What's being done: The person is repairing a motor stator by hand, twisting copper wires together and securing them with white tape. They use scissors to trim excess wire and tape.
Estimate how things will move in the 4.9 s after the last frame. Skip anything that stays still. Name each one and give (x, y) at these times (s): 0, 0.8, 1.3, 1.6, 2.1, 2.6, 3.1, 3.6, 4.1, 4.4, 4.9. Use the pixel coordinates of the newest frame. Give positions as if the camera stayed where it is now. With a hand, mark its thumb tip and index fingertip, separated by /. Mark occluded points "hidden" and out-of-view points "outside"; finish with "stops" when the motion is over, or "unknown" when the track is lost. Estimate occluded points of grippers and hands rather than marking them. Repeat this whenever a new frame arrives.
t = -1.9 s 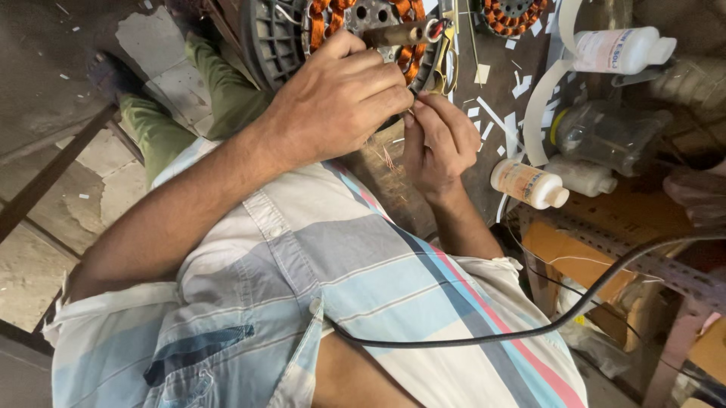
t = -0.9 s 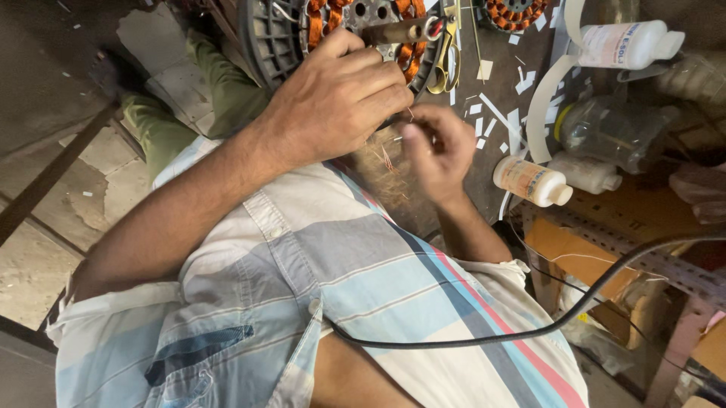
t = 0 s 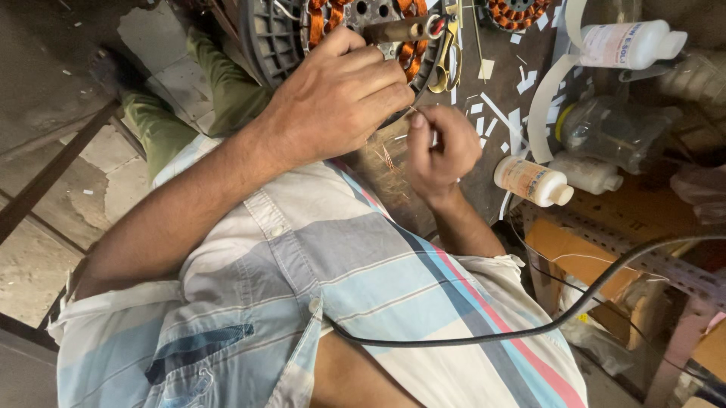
copper-wound motor stator: (366, 17) outside outside outside (351, 28) (410, 123) (416, 151) (404, 177) (389, 153) (388, 150) (386, 145)
thin copper wire ends: (414, 110) (419, 72) (492, 79) (502, 80) (397, 120) (429, 157) (417, 207) (397, 229) (383, 210) (398, 199) (408, 205)
left hand: (394, 103)/(400, 100) (404, 68)/(415, 61) (462, 76)/(470, 73) (469, 76)/(475, 73) (386, 115)/(388, 110) (401, 169)/(433, 148) (382, 207)/(401, 135) (366, 218)/(364, 206) (365, 210)/(383, 191) (382, 199)/(391, 183) (394, 199)/(401, 193)
right hand: (414, 112)/(421, 108) (439, 76)/(427, 80) (482, 89)/(493, 90) (506, 91)/(486, 100) (417, 114)/(408, 126) (425, 145)/(437, 143) (420, 205)/(420, 195) (432, 192)/(431, 190) (376, 258)/(375, 255) (397, 204)/(407, 191) (402, 202)/(405, 195)

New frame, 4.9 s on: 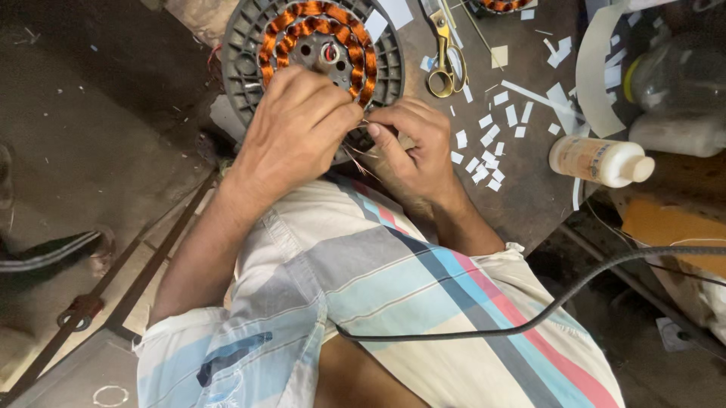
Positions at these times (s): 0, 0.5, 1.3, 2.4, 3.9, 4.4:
copper-wound motor stator: (319, 60) (307, 64) (360, 163) (366, 182) (319, 171) (316, 170)
thin copper wire ends: (364, 122) (345, 129) (387, 204) (388, 221) (348, 197) (342, 195)
left hand: (352, 122)/(357, 113) (334, 120)/(331, 111) (384, 200)/(376, 196) (386, 207)/(379, 208) (340, 205)/(339, 199) (329, 199)/(332, 194)
right hand: (369, 128)/(372, 120) (354, 122)/(358, 118) (395, 198)/(400, 196) (385, 219)/(387, 213) (353, 198)/(360, 202) (346, 199)/(351, 195)

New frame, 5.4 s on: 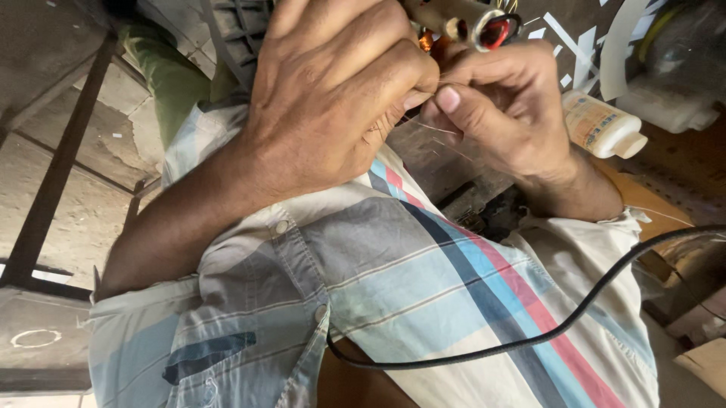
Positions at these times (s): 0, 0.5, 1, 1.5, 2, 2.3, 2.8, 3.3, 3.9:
copper-wound motor stator: (397, 11) (401, 20) (394, 31) (384, 58) (380, 79) (376, 84) stops
thin copper wire ends: (433, 95) (435, 87) (424, 101) (410, 105) (399, 117) (395, 124) stops
left hand: (404, 92)/(406, 81) (399, 100)/(399, 91) (388, 105)/(391, 97) (378, 121)/(380, 106) (372, 142)/(367, 130) (366, 143)/(362, 132) (362, 141)/(360, 136) stops
right hand: (447, 94)/(439, 117) (448, 99)/(442, 88) (433, 114)/(424, 119) (428, 100)/(414, 97) (410, 128)/(404, 143) (398, 137)/(400, 133) (411, 133)/(395, 158) (392, 142)/(396, 130) (399, 137)/(400, 134)

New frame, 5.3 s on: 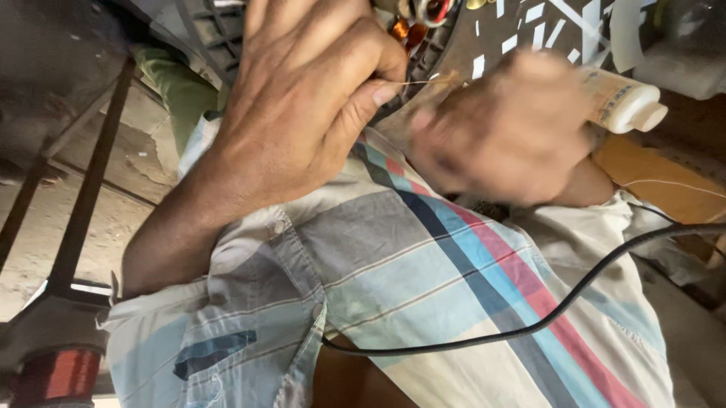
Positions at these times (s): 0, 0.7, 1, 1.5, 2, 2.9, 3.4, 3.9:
copper-wound motor stator: (380, 11) outside outside outside outside outside outside outside
thin copper wire ends: (413, 83) (392, 98) (421, 85) (434, 65) (424, 85) (481, 56) (452, 101) (483, 50)
left hand: (376, 91)/(372, 82) (384, 70)/(367, 62) (377, 84)/(368, 75) (396, 90)/(384, 79) (395, 87)/(392, 77) (403, 69)/(425, 61) (416, 74)/(434, 68) (414, 55)/(433, 50)
right hand: (417, 98)/(421, 108) (423, 121)/(433, 125) (475, 86)/(489, 88) (478, 31)/(497, 26) (435, 93)/(439, 73) (484, 42)/(525, 23) (463, 124)/(474, 123) (505, 49)/(507, 55)

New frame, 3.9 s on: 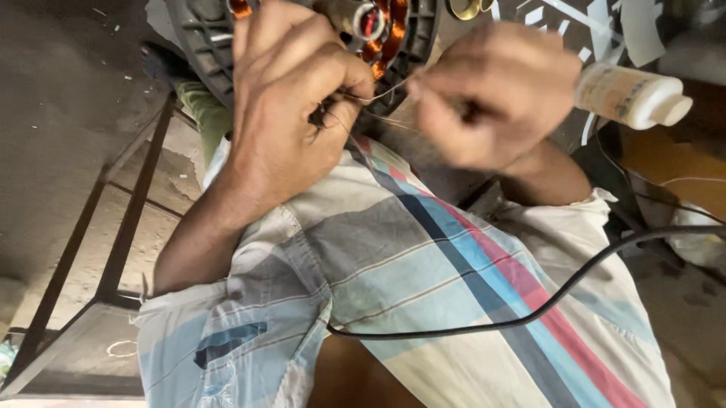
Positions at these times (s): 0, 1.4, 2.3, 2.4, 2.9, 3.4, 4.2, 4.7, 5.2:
copper-wound motor stator: (329, 16) outside outside outside outside outside outside outside outside
thin copper wire ends: (386, 93) (346, 90) (366, 138) (369, 111) (366, 124) (422, 102) (479, 86) (466, 33) (452, 14)
left hand: (352, 97)/(355, 96) (321, 106)/(318, 98) (335, 117)/(342, 98) (343, 120)/(348, 105) (336, 137)/(346, 115) (353, 139)/(360, 115) (399, 135)/(423, 109) (362, 109)/(389, 67) (333, 106)/(367, 57)
right hand: (395, 93)/(397, 96) (369, 97)/(375, 88) (382, 128)/(392, 108) (389, 128)/(398, 112) (376, 138)/(382, 126) (471, 101)/(466, 93) (485, 100)/(504, 87) (495, 86)/(507, 26) (447, 51)/(464, 23)

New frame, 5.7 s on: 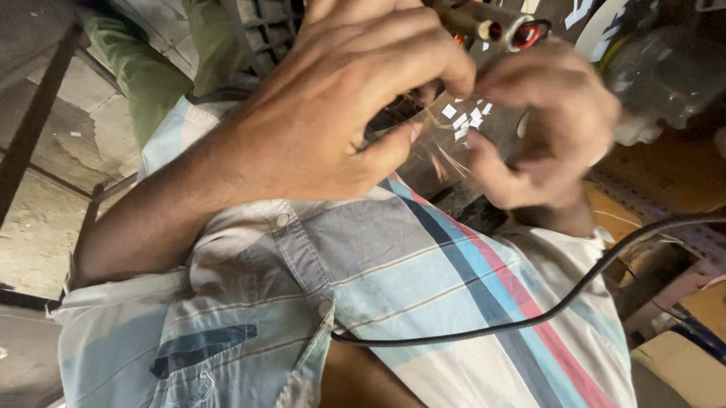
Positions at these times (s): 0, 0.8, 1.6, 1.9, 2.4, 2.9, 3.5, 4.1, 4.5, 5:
copper-wound motor stator: (431, 14) (452, 67) (433, 94) (422, 75) (412, 68) (421, 65) (422, 48) (419, 49) (402, 51) (393, 41)
thin copper wire ends: (465, 102) (424, 125) (440, 146) (440, 146) (424, 141) (423, 157) (440, 139) (452, 152) (434, 132) (427, 122)
left hand: (405, 120)/(429, 103) (441, 85)/(460, 81) (418, 116)/(418, 106) (389, 144)/(403, 106) (394, 110)/(394, 97) (430, 108)/(417, 101) (422, 128)/(415, 115) (417, 118)/(421, 110) (394, 116)/(416, 106) (408, 113)/(398, 108)
right hand: (471, 127)/(497, 85) (433, 151)/(439, 147) (570, 237)/(578, 239) (442, 86)/(439, 80) (422, 106)/(409, 95) (393, 134)/(390, 112) (415, 126)/(419, 125) (426, 142)/(442, 143) (416, 113)/(433, 116) (423, 93)/(430, 95)

